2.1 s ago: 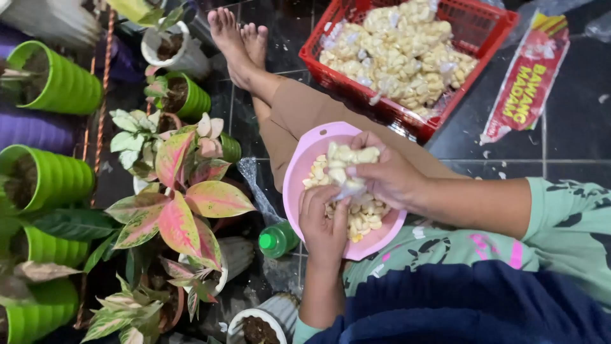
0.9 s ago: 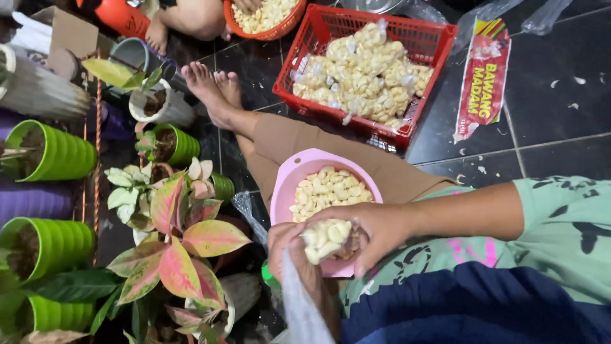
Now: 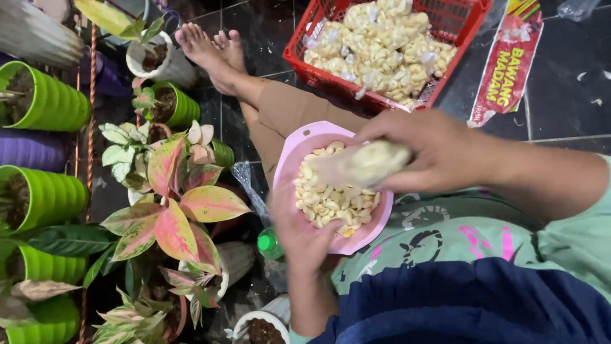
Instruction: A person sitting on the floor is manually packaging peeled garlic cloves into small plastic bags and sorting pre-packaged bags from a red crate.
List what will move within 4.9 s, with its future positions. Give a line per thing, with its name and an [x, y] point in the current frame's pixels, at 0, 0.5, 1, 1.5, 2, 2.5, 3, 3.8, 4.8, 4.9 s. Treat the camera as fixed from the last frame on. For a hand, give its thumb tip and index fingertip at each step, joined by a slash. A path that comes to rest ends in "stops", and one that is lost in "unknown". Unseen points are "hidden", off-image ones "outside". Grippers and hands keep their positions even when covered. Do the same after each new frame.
small clear plastic garlic bag: [368, 162] [295, 186] [291, 188] [311, 159] [552, 83] [528, 70] [545, 13] stops
small clear plastic garlic bag: hidden hidden hidden hidden hidden hidden hidden [351, 130] [343, 193] [334, 195]
left hand: [344, 219]/[297, 181] [287, 191]/[276, 159] [275, 195]/[263, 189] [261, 205]/[245, 164] [365, 220]/[363, 199] [363, 217]/[359, 209] [363, 217]/[360, 206] [346, 198]/[298, 163] [338, 196]/[349, 182] [331, 195]/[347, 182]
right hand: [385, 185]/[361, 144] [315, 180]/[306, 167] [305, 156]/[296, 160] [335, 126]/[323, 136] outside [568, 19]/[573, 12] outside [372, 136]/[371, 134] [402, 105]/[362, 85] [378, 147]/[342, 104]

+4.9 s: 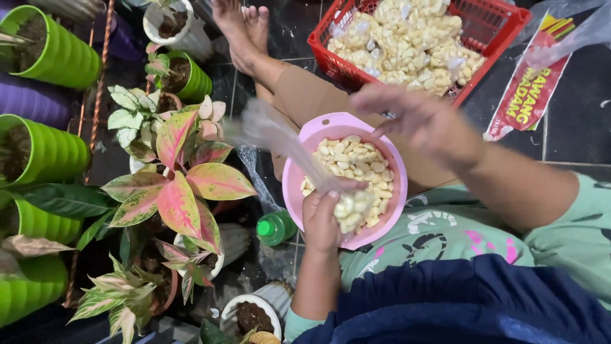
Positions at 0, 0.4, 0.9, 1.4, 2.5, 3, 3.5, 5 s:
small clear plastic garlic bag: [342, 199] [382, 191] [265, 208] [321, 194] [338, 178] [341, 182] [491, 67] hidden
left hand: [339, 198]/[357, 188] [370, 236]/[368, 192] [271, 225]/[240, 213] [343, 207]/[310, 171] [311, 182]/[307, 179] [277, 198]/[274, 198] [375, 220]/[382, 201] [358, 200]/[354, 171]
right hand: [400, 158]/[367, 108] [415, 112]/[400, 97] [376, 143]/[371, 102] [346, 189]/[334, 187] [359, 163]/[343, 160] [375, 231]/[323, 131] [509, 88]/[499, 83] [449, 40]/[446, 22]

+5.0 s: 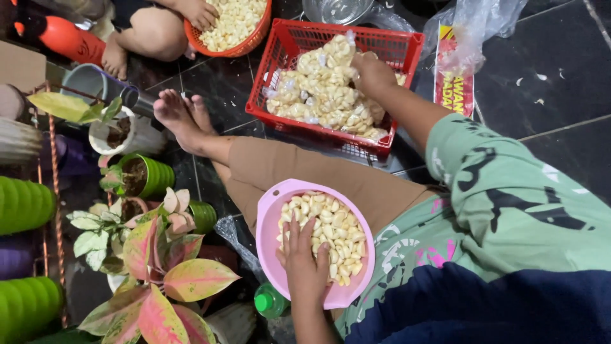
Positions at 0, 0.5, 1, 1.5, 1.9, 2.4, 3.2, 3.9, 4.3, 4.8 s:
small clear plastic garlic bag: [357, 76] [314, 168] [309, 241] [326, 234] [327, 244] [338, 246] [312, 245] [323, 220] [303, 225] [297, 253]
left hand: [327, 248]/[314, 222] [312, 248]/[277, 218] [298, 260]/[280, 240] [322, 236]/[304, 232] [316, 244]/[306, 243] [345, 240]/[343, 231] [267, 263]/[254, 260] [313, 245]/[313, 234] [311, 265]/[292, 236] [324, 246]/[298, 227]
right hand: [361, 79]/[353, 65] [350, 162]/[338, 141] [339, 237]/[308, 200] [320, 250]/[308, 233] [321, 232]/[325, 232] [336, 234]/[338, 235] [346, 245]/[311, 225] [327, 248]/[297, 214] [306, 251]/[288, 212] [285, 245]/[281, 244]

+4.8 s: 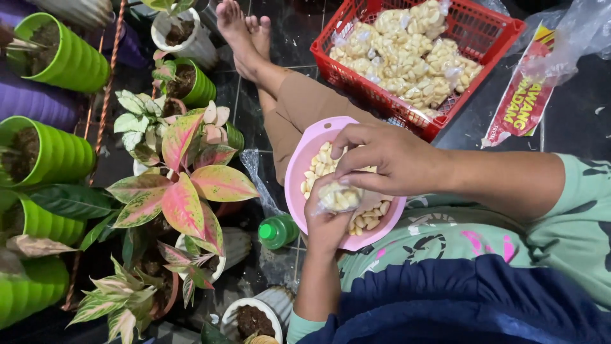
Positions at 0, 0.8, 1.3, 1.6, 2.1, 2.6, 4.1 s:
small clear plastic garlic bag: [340, 197] [332, 195] [324, 202] [326, 201] [412, 100] [551, 89] [604, 8]
left hand: [361, 202]/[341, 176] [348, 200]/[331, 185] [322, 206]/[317, 195] [302, 208]/[304, 205] [343, 224]/[348, 216] [346, 194]/[344, 179] [337, 204]/[329, 198]
right hand: [342, 181]/[339, 179] [347, 178]/[348, 175] [326, 193]/[333, 189] [359, 220]/[307, 157] [435, 84]/[434, 93] [593, 76]/[588, 82] [610, 6]/outside

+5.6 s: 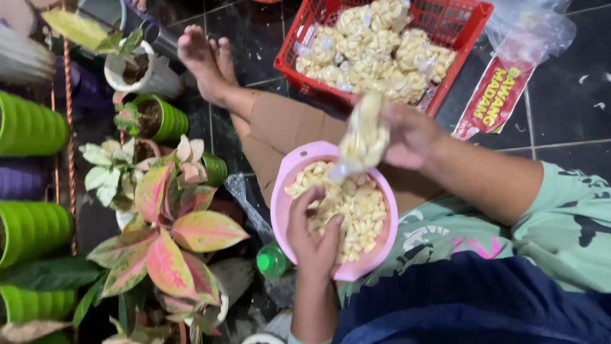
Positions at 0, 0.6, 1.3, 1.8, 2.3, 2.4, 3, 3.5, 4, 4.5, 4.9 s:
small clear plastic garlic bag: [363, 137] [365, 181] [366, 193] [390, 195] [401, 168] [371, 186] [348, 253] [349, 276] [353, 268] [379, 207] [361, 186]
left hand: [341, 214]/[315, 188] [344, 214]/[338, 202] [271, 235]/[276, 236] [241, 254]/[239, 256] [323, 217]/[309, 190] [357, 216]/[352, 207] [287, 222]/[297, 216] [265, 283]/[286, 273] [257, 308]/[284, 296] [233, 329]/[247, 312] [313, 246]/[264, 218]
right hand: [381, 110]/[359, 98] [384, 174]/[343, 139] [399, 176]/[354, 135] [431, 180]/[390, 138] [458, 139]/[403, 113] [411, 146]/[365, 134] [378, 260]/[337, 214] [379, 274]/[330, 231] [378, 246]/[355, 233] [392, 178]/[378, 164] [368, 214]/[352, 163]

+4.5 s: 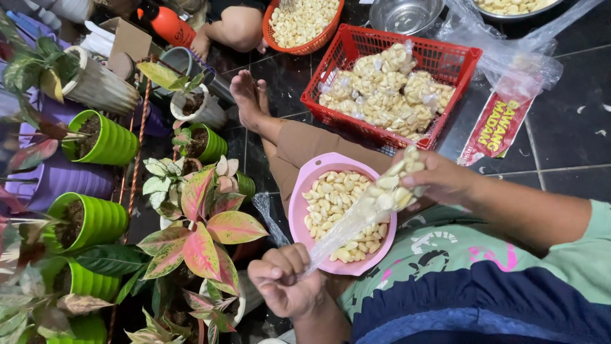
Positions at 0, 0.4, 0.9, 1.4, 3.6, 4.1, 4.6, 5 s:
small clear plastic garlic bag: [387, 193] [373, 179] [337, 228] [332, 221] [534, 60] [525, 66] [535, 66] [535, 66]
left hand: [259, 288]/[271, 278] [331, 244]/[290, 217] [364, 230]/[349, 219] [359, 228]/[341, 212] [382, 250]/[366, 217] [379, 247]/[368, 221] [373, 248]/[364, 221] [373, 243]/[364, 219]
right hand: [403, 183]/[392, 173] [379, 204]/[366, 162] [341, 221]/[340, 219] [312, 209]/[305, 210] unknown

